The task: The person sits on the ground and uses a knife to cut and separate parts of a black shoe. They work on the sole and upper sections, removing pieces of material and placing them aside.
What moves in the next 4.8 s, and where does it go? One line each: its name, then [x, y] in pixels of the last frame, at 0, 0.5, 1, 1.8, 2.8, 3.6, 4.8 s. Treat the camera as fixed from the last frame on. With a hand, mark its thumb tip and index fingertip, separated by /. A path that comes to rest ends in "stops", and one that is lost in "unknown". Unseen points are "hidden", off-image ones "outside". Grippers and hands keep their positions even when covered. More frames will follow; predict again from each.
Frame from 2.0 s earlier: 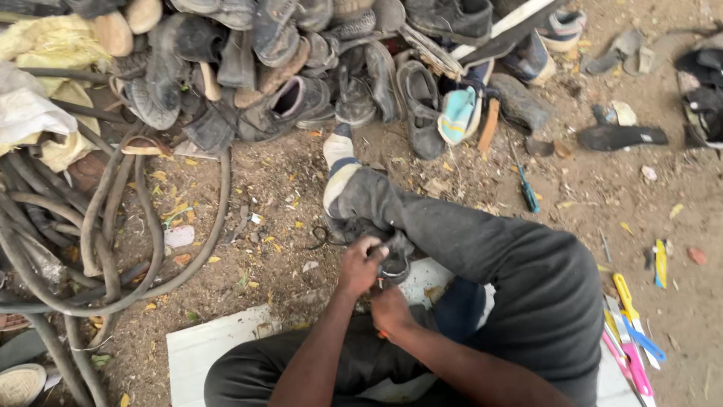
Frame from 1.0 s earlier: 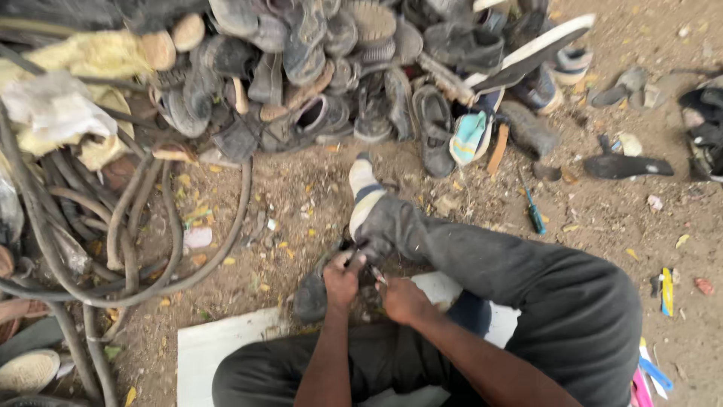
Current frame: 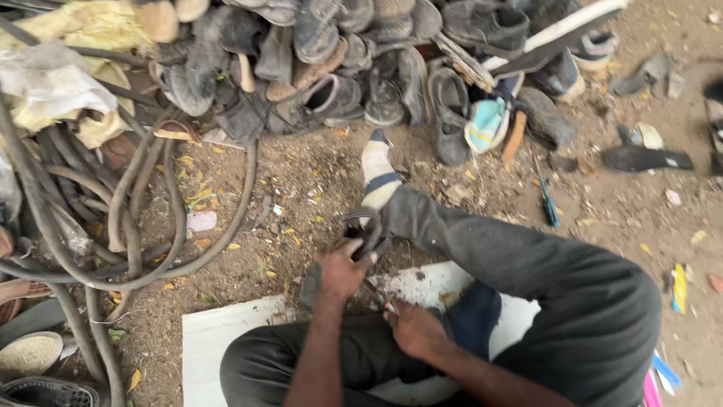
knife with orange handle: [378, 295] [391, 287] [381, 265] [367, 293] [408, 274] [401, 307] [372, 227]
dusty black shoe: [352, 249] [357, 235] [357, 250] [346, 252] [366, 235] [368, 241] [351, 263]
left hand: [366, 255]/[357, 247] [372, 238]/[366, 244] [361, 247]/[360, 250] [336, 243]/[336, 245] [385, 247]/[377, 261] [372, 255]/[370, 261] [354, 221]/[344, 226]
right hand: [387, 315]/[395, 307] [399, 301]/[402, 297] [387, 281]/[393, 273] [369, 314]/[378, 311] [414, 284]/[413, 276] [399, 326]/[401, 321] [390, 255]/[386, 233]

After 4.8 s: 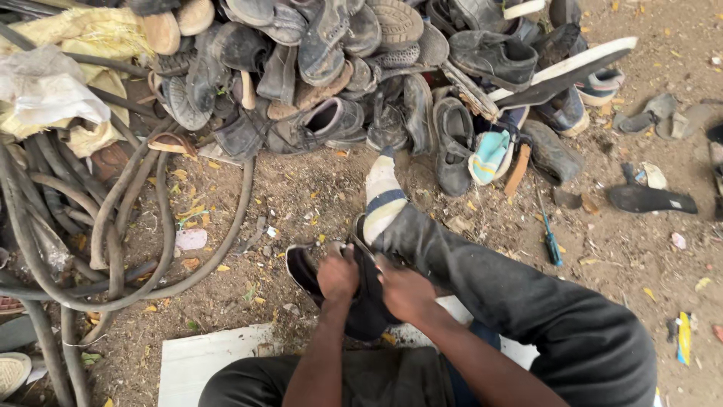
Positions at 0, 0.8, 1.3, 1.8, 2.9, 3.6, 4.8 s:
knife with orange handle: [368, 253] [376, 303] [392, 321] [397, 327] [409, 323] [396, 312] [421, 308]
dusty black shoe: [345, 289] [336, 304] [323, 342] [317, 379] [358, 317] [352, 202] hidden
black shoe sole: hidden [382, 278] [382, 278] [382, 278] [382, 278] [382, 278] [303, 327]
left hand: [350, 246]/[340, 249] [332, 267]/[320, 266] [343, 315]/[334, 316] [352, 366]/[344, 360] [371, 286]/[337, 273] [411, 211]/[401, 200] [301, 348]/[295, 323]
right hand: [385, 284]/[383, 260] [385, 312]/[381, 298] [413, 347]/[397, 316] [426, 359]/[410, 330] [416, 335]/[411, 311] [415, 338]/[412, 315] [435, 341]/[432, 313]

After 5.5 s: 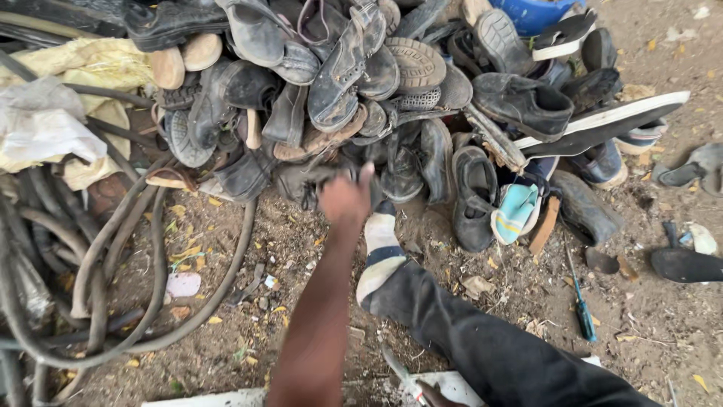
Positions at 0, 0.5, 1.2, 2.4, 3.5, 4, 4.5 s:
knife with orange handle: [403, 373] [405, 376] [364, 354] [351, 371] outside [380, 392] [380, 377]
black shoe with purple lining: [319, 179] [317, 281] [344, 304] [335, 312] [373, 331] [379, 331] [389, 333]
left hand: [370, 170]/[349, 185] [321, 333]/[299, 313] [335, 345]/[335, 332] [332, 350]/[325, 343] [385, 356]/[383, 359] [386, 335]/[381, 342] [374, 367]/[377, 353]
right hand: [421, 403]/[417, 376] outside/[420, 382] [381, 379]/[383, 358] [352, 378]/[354, 372] outside/[375, 404] outside/[362, 401] [375, 390]/[376, 395]

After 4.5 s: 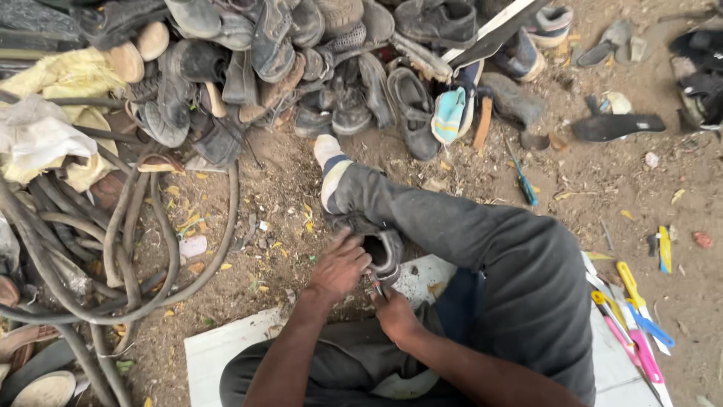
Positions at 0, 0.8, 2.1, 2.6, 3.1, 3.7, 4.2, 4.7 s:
knife with orange handle: [376, 285] [370, 250] [378, 267] [364, 298] [372, 313] [406, 293] [395, 309] [399, 300]
black shoe with purple lining: [373, 244] [309, 260] [337, 257] [334, 263] [342, 245] [359, 231] [355, 236] [339, 255]
left hand: [364, 271]/[365, 260] [354, 249]/[346, 242] [371, 247]/[353, 244] [341, 254]/[339, 250] [358, 280]/[319, 255] [384, 258]/[344, 250] [372, 255]/[359, 261] [339, 267]/[336, 269]
right hand: [373, 295]/[376, 301] [370, 256]/[376, 255] [380, 273]/[381, 266] [370, 324]/[374, 322] [375, 324]/[380, 320] [414, 314]/[411, 306] [398, 332]/[405, 316] [404, 331]/[406, 323]

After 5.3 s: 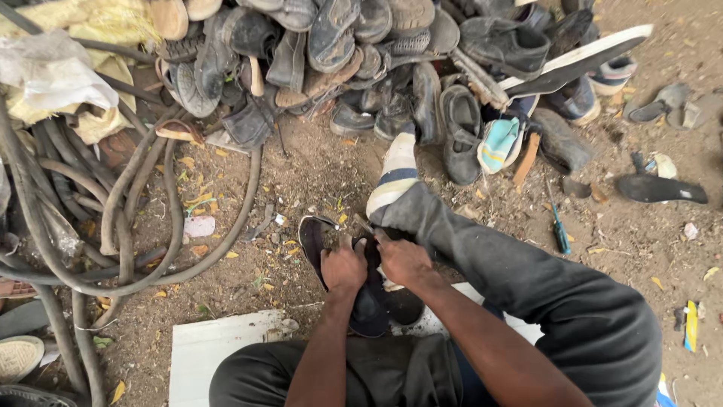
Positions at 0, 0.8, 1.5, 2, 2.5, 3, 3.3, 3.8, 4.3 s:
knife with orange handle: [366, 226] [376, 276] [366, 288] [399, 344] [414, 299] [388, 304] [377, 292] [393, 262] [463, 200]
black shoe with purple lining: [345, 277] [338, 297] [325, 323] [338, 384] [301, 293] [264, 284] [675, 176] hidden hidden
black shoe sole: [398, 292] [398, 292] [398, 292] [398, 292] [398, 292] [398, 292] [398, 292] [379, 272] hidden
left hand: [361, 241]/[348, 240] [348, 263]/[336, 264] [329, 292]/[314, 298] [319, 361]/[310, 367] [316, 254]/[295, 261] [219, 279]/[221, 263] outside/[690, 159] [364, 279]/[348, 287] [275, 314]/[283, 312]
right hand: [384, 251]/[381, 232] [392, 296]/[391, 282] [388, 317]/[380, 298] [410, 370]/[399, 353] [420, 313]/[415, 293] [404, 326]/[398, 301] [398, 320]/[393, 298] [403, 286]/[403, 266] [456, 225]/[466, 225]

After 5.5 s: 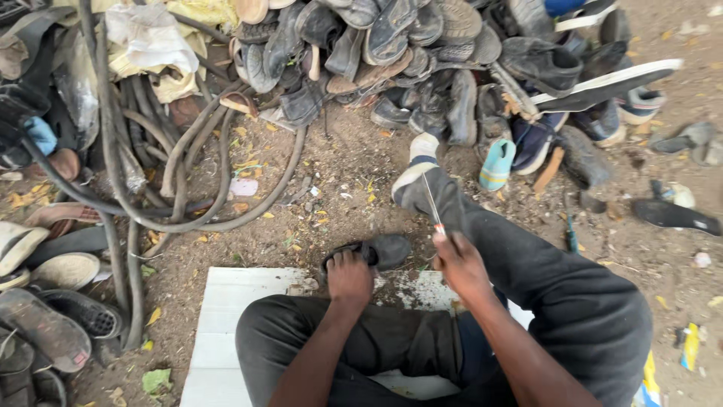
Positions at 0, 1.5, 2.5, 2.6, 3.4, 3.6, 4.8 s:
knife with orange handle: [434, 208] [380, 290] [369, 298] [374, 296] [405, 300] [396, 307] [489, 219]
black strap shoe: [371, 253] [377, 240] [374, 242] [377, 243] [402, 245] [403, 245] [407, 249]
left hand: [374, 273]/[353, 259] [374, 253]/[367, 255] [366, 269]/[360, 263] [378, 269]/[368, 266] [408, 255]/[403, 258] [403, 252]/[400, 256] [408, 279]/[397, 268]
right hand: [434, 242]/[438, 253] [386, 282]/[386, 310] [372, 299]/[369, 323] [375, 296]/[371, 316] [410, 312]/[405, 317] [388, 309]/[385, 324] [493, 262]/[495, 260]

